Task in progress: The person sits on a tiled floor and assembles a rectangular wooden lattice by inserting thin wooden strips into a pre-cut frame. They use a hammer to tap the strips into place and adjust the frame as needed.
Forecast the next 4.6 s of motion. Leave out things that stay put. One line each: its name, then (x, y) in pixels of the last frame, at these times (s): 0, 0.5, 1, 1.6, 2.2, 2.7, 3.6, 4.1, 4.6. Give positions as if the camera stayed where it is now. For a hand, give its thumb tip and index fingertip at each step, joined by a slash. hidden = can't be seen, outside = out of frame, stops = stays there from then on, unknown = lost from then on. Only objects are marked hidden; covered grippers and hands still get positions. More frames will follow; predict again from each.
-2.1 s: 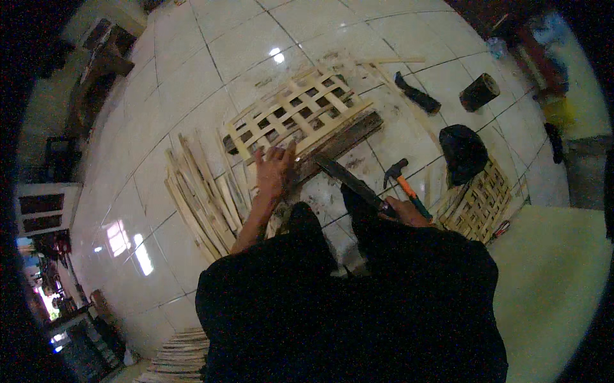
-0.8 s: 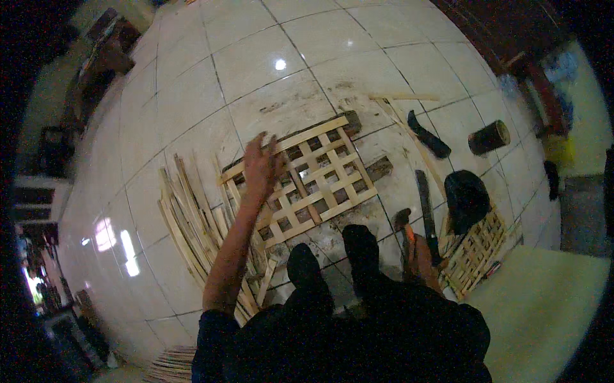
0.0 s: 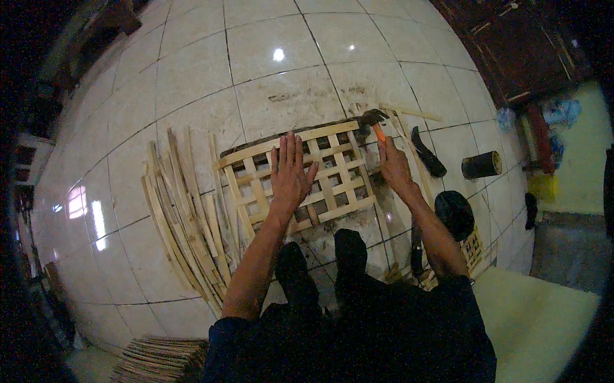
woven wooden lattice: (299, 178) (302, 178) (296, 182) (293, 181) (296, 180) (298, 179) (316, 172) stops
orange-handled claw hammer: (380, 134) (375, 138) (307, 125) (337, 129) (266, 160) (295, 140) (272, 145) (264, 136) (267, 144)
right hand: (380, 143)/(382, 143) (374, 148)/(377, 143) (317, 143)/(322, 135) (340, 141)/(342, 138) (280, 165)/(284, 155) (304, 151)/(312, 149) (289, 154)/(299, 150) (279, 146)/(284, 140) (274, 151)/(278, 146)

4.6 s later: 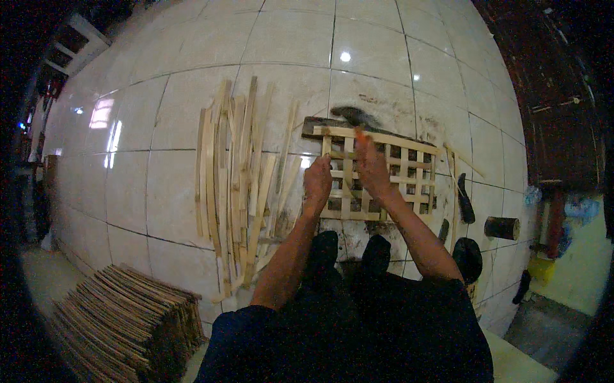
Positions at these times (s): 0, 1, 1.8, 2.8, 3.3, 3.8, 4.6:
woven wooden lattice: (378, 176) (391, 161) (407, 115) (363, 171) (369, 168) (371, 164) (373, 165)
orange-handled claw hammer: (360, 134) (422, 254) (416, 256) stops
left hand: (329, 159)/(327, 165) (323, 139)/(335, 146) (307, 143)/(334, 143) (301, 130)/(296, 127) (315, 144)/(314, 143) (328, 196)/(326, 186) (344, 213)/(347, 189)
right hand: (360, 143)/(361, 140) (417, 260)/(422, 259) (443, 188)/(452, 162) (427, 153)/(429, 150) (424, 180)/(423, 180) (426, 200)/(432, 192) (424, 210)/(429, 201)

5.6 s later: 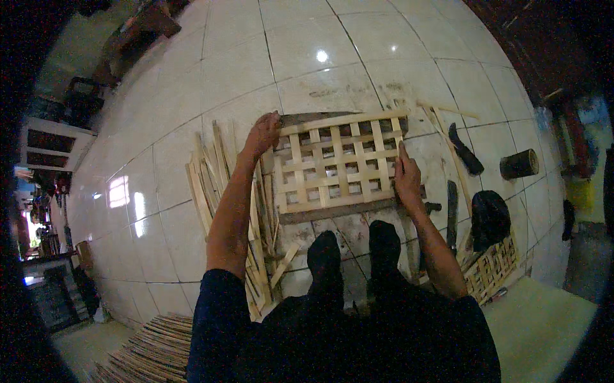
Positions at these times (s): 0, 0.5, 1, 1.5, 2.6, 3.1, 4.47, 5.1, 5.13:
thin wooden strip: hidden hidden hidden hidden hidden (226, 200) (349, 212) (351, 203) (353, 203)
left hand: (277, 118)/(275, 113) (273, 162)/(261, 158) (280, 186)/(267, 178) (349, 216)/(347, 191) (250, 207)/(230, 206) (230, 208)/(232, 205) (281, 185)/(281, 187) (285, 186)/(286, 190) (285, 186)/(286, 189)
right hand: (398, 160)/(403, 141) (400, 161)/(404, 144) (416, 162)/(419, 150) (419, 188)/(423, 175) (416, 189)/(420, 174) (420, 185)/(425, 173) (423, 190)/(418, 192) (420, 187)/(419, 185) (420, 187)/(419, 184)

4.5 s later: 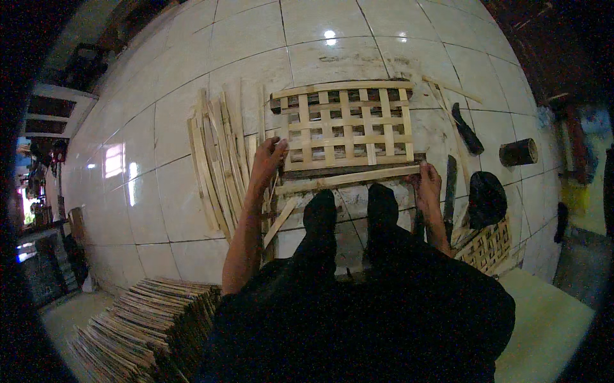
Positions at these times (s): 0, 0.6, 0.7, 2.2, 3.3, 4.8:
thin wooden strip: (347, 178) (350, 170) (352, 169) (348, 167) (347, 167) (351, 164)
left hand: (283, 142)/(282, 146) (287, 145)/(287, 149) (287, 144)/(287, 148) (281, 179)/(282, 162) (282, 156)/(280, 152) (284, 159)/(281, 155)
right hand: (422, 161)/(417, 164) (419, 159)/(418, 158) (420, 159)/(418, 157) (411, 144)/(415, 141) (412, 149)/(417, 145) (411, 141)/(416, 143)

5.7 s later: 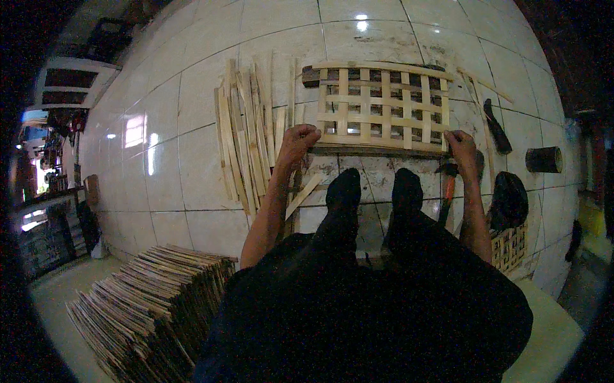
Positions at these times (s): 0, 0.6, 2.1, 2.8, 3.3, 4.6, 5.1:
woven wooden lattice: (382, 107) (383, 107) (384, 105) (387, 106) (386, 107) (380, 109) (391, 96)
thin wooden strip: hidden hidden hidden (270, 112) (275, 92) (314, 75) (337, 51)
left hand: (319, 132)/(318, 134) (318, 135)/(315, 134) (314, 131)/(314, 133) (280, 130)/(273, 127) (264, 128)/(264, 128) (302, 129)/(294, 127) (320, 99)/(315, 107)
right hand: (445, 133)/(449, 137) (447, 132)/(452, 136) (448, 131)/(450, 136) (456, 133)/(456, 136) (460, 136)/(460, 137) (444, 136)/(449, 137) (451, 146)/(457, 139)

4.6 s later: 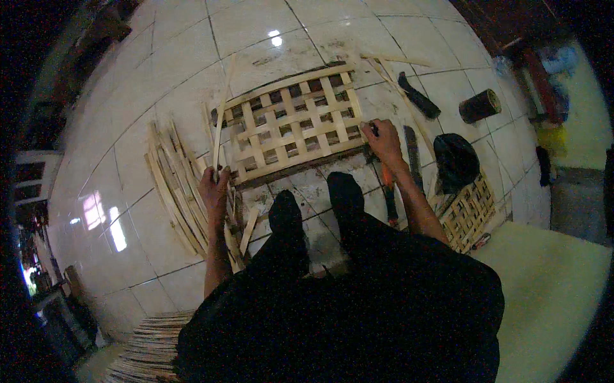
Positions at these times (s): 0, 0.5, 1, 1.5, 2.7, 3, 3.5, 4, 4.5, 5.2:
woven wooden lattice: (293, 124) (298, 109) (297, 112) (294, 114) (295, 112) (291, 113) (290, 112) (290, 112) (293, 111) (294, 117)
thin wooden strip: (301, 161) (305, 158) (298, 181) (299, 210) stops
thin wooden strip: (223, 115) (236, 84) (246, 93) (261, 106) (307, 154) (304, 161) (317, 144) (253, 145) (292, 165) (306, 155)
left hand: (227, 170)/(221, 170) (234, 136)/(233, 145) (240, 141)/(238, 149) (242, 148)/(234, 147) (246, 144)/(240, 143) (244, 141)/(239, 140) (298, 161)/(297, 142) (215, 148)/(210, 139) (237, 137)/(235, 138) (236, 140)/(233, 135)
right hand: (365, 126)/(371, 125) (373, 133)/(379, 124) (361, 193)/(354, 185) (359, 191)/(352, 177) (378, 139)/(372, 144) (382, 139)/(377, 140) (372, 110)/(370, 111) (323, 166)/(316, 149) (363, 157)/(354, 145) (378, 134)/(380, 128)

